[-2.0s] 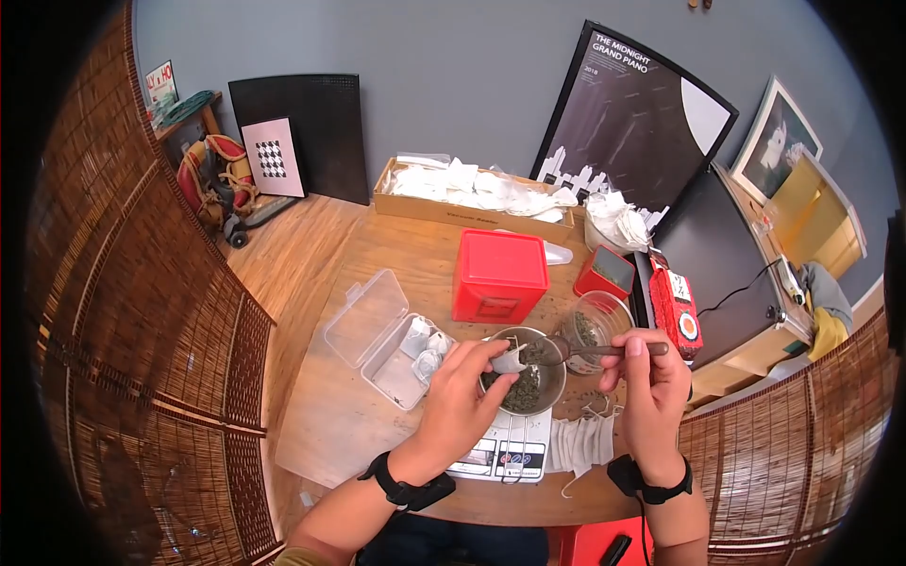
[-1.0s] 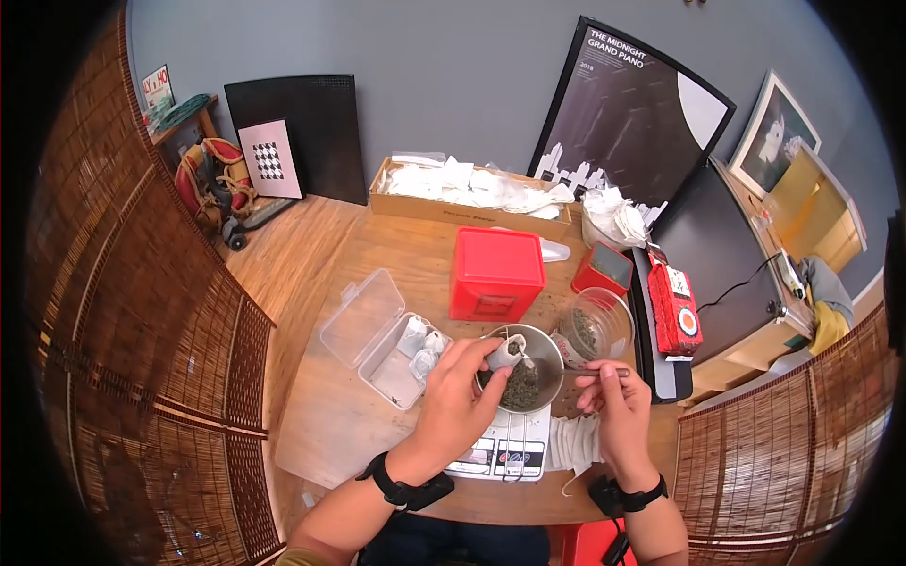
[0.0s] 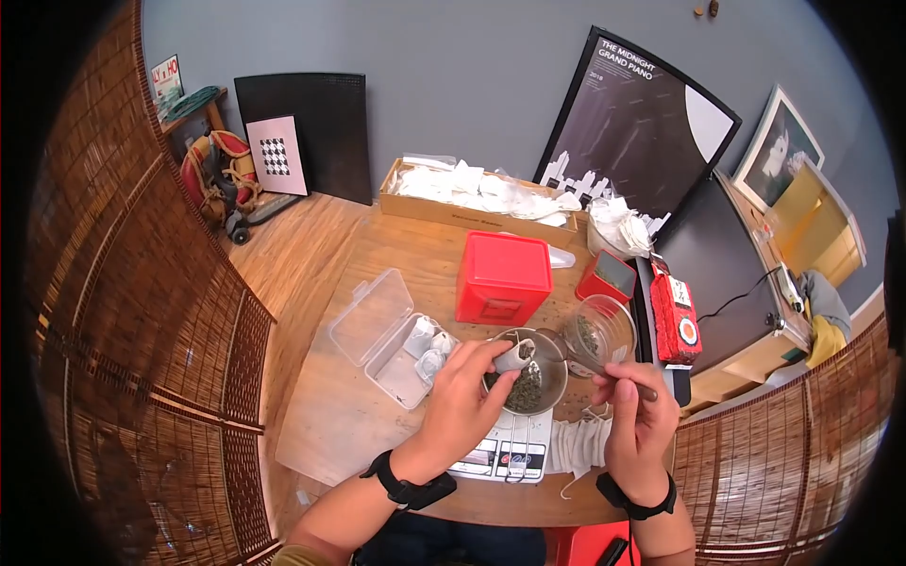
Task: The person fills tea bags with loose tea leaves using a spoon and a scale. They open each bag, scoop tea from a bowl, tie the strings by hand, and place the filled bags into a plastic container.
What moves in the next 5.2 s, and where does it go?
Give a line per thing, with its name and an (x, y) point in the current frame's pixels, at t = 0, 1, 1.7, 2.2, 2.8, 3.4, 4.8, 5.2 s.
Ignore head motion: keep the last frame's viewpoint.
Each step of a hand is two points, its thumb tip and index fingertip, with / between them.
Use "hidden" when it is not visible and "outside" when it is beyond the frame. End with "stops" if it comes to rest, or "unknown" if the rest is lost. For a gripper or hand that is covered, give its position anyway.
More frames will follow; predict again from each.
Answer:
metal spoon: (583, 369) (544, 419) stops
white drawstring tea bag: (512, 358) (513, 358) (520, 368) (519, 374) (517, 377) (517, 363) (405, 349) (407, 350)
left hand: (514, 375)/(512, 345) (515, 377)/(508, 354) (525, 379)/(510, 325) (508, 365)/(515, 355) (491, 366)/(496, 357) (501, 377)/(499, 355) (534, 443)/(513, 419) (527, 426)/(526, 387)
right hand: (617, 380)/(607, 367) (548, 437)/(558, 397) (541, 368)/(542, 358) (534, 381)/(538, 363) (524, 394)/(524, 362) (529, 363)/(526, 352) (436, 327)/(442, 319) (622, 407)/(618, 402)

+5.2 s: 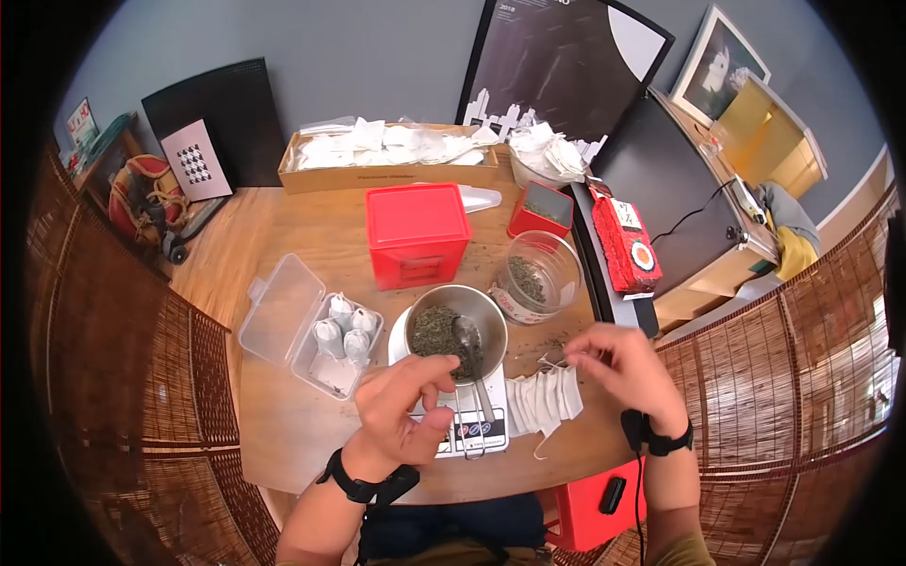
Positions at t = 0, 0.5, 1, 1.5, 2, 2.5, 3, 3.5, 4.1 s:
white drawstring tea bag: (569, 392) (578, 395) (590, 378) (430, 323) (425, 316) (419, 324) (436, 308) (437, 306) (438, 316)
left hand: (452, 410)/(451, 358) (445, 377)/(447, 347) (458, 368)/(455, 348) (432, 351)/(435, 336) (423, 344)/(422, 334) (433, 351)/(426, 348) (444, 363)/(432, 352) (433, 347)/(431, 344) (438, 348)/(436, 346)
right hand: (578, 355)/(573, 350) (595, 380)/(595, 370) (608, 377)/(611, 372) (453, 355)/(463, 346) (450, 370)/(467, 343) (450, 357)/(450, 331) (455, 339)/(463, 328) (449, 343)/(453, 326) (448, 337)/(454, 332)

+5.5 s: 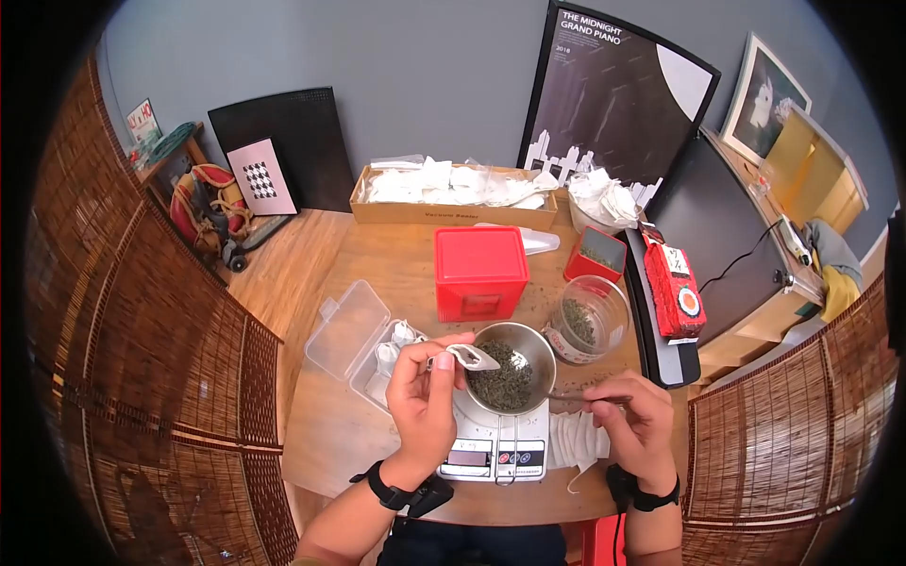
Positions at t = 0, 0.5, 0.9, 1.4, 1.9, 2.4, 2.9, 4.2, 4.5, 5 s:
metal spoon: (558, 398) (556, 361) (562, 353) (554, 360) (562, 357) stops
white drawstring tea bag: (474, 358) (471, 355) (479, 373) (489, 375) (496, 383) (503, 387) (512, 378) (511, 379) (507, 378) (493, 378)
left hand: (443, 355)/(447, 356) (435, 357)/(440, 355) (446, 360)/(449, 359) (471, 370)/(474, 373) (475, 370)/(474, 375) (488, 379)/(488, 381) (526, 400)/(502, 341) (528, 406)/(517, 347) (512, 397)/(507, 344) (497, 396)/(502, 340)
right hand: (586, 407)/(582, 394) (569, 372)/(563, 356) (580, 356)/(577, 348) (578, 346)/(566, 350) (590, 345)/(586, 342) (523, 410)/(529, 396) (528, 396)/(529, 385) (522, 402)/(524, 390) (552, 378)/(558, 368) (599, 339)/(597, 329)

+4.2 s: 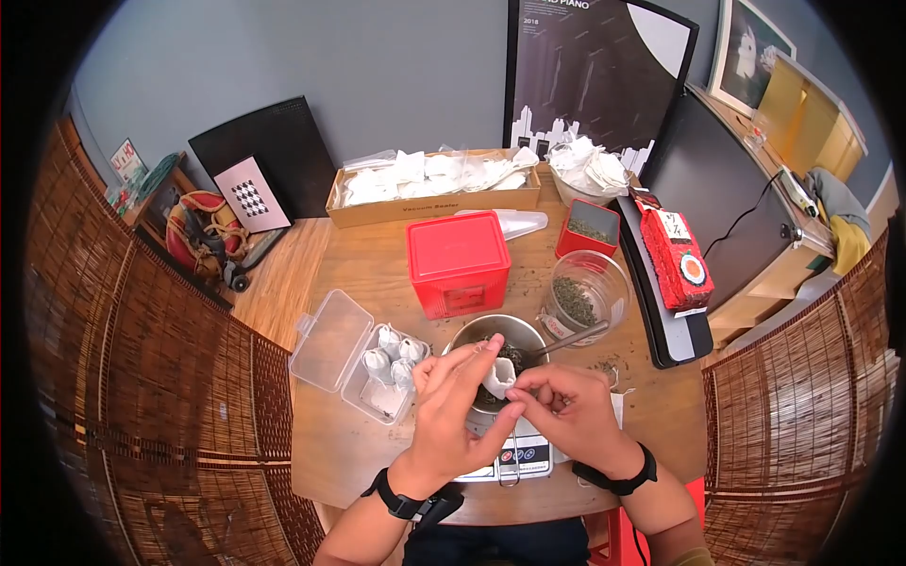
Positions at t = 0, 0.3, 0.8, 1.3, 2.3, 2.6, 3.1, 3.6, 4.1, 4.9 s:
metal spoon: (558, 344) (558, 344) (554, 346) (553, 345) (556, 341) (559, 336) (576, 332) (567, 333) (563, 334) (566, 344)
white drawstring tea bag: (498, 376) (492, 377) (477, 378) (492, 374) (482, 372) (484, 375) stops
left hand: (519, 403)/(498, 343) (502, 395)/(486, 341) (485, 395)/(479, 338) (485, 389)/(477, 334) (496, 385)/(475, 329) (499, 390)/(476, 332) (509, 391)/(487, 335) stops
right hand: (514, 399)/(515, 386) (544, 371)/(550, 359) (593, 322)/(591, 310) (580, 330)/(570, 329) (592, 320)/(577, 326) (601, 315)/(587, 320) (638, 303)/(618, 310) (627, 297)/(609, 304) (624, 300)/(607, 305) (625, 328)/(612, 323)

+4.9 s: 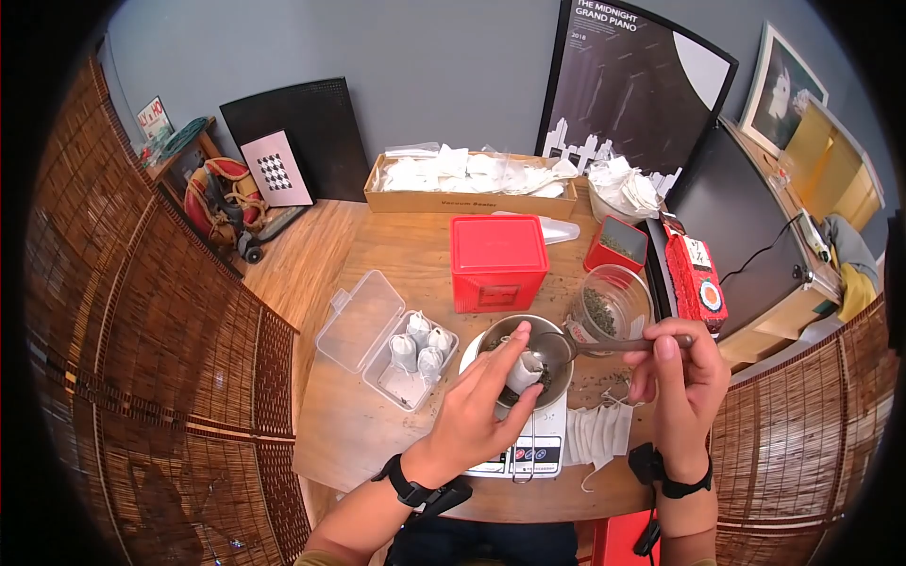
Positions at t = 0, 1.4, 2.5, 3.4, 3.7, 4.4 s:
metal spoon: (606, 347) (591, 377) (573, 358) (592, 345) (594, 349) (581, 378)
white drawstring tea bag: (524, 372) (519, 365) (501, 372) (507, 376) stops
left hand: (536, 390)/(528, 331) (535, 386)/(520, 333) (522, 383)/(503, 332) (526, 385)/(514, 327) stops
right hand: (659, 338)/(647, 332) (640, 376)/(629, 372) (612, 351)/(598, 350) (654, 330)/(636, 332) (652, 339)/(635, 337) (625, 397)/(620, 382)

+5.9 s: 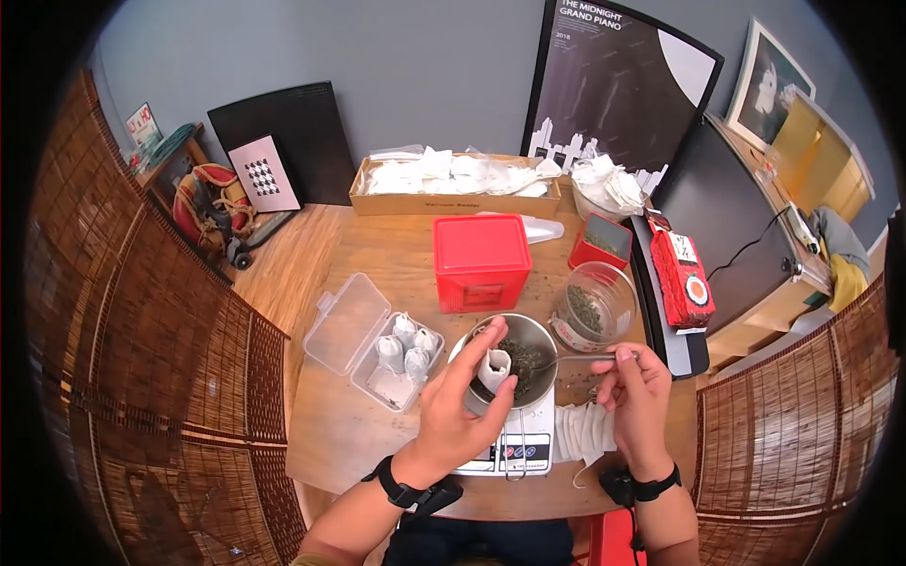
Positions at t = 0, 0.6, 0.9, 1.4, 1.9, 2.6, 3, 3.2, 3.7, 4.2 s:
right hand: (624, 348)/(610, 351) (635, 337)/(620, 335) (632, 359)/(621, 350) (584, 365)/(580, 352) (609, 352)/(592, 352) (645, 331)/(627, 332) (637, 340)/(620, 337) (635, 350)/(620, 341) (624, 392)/(614, 378) (612, 373)/(606, 359)

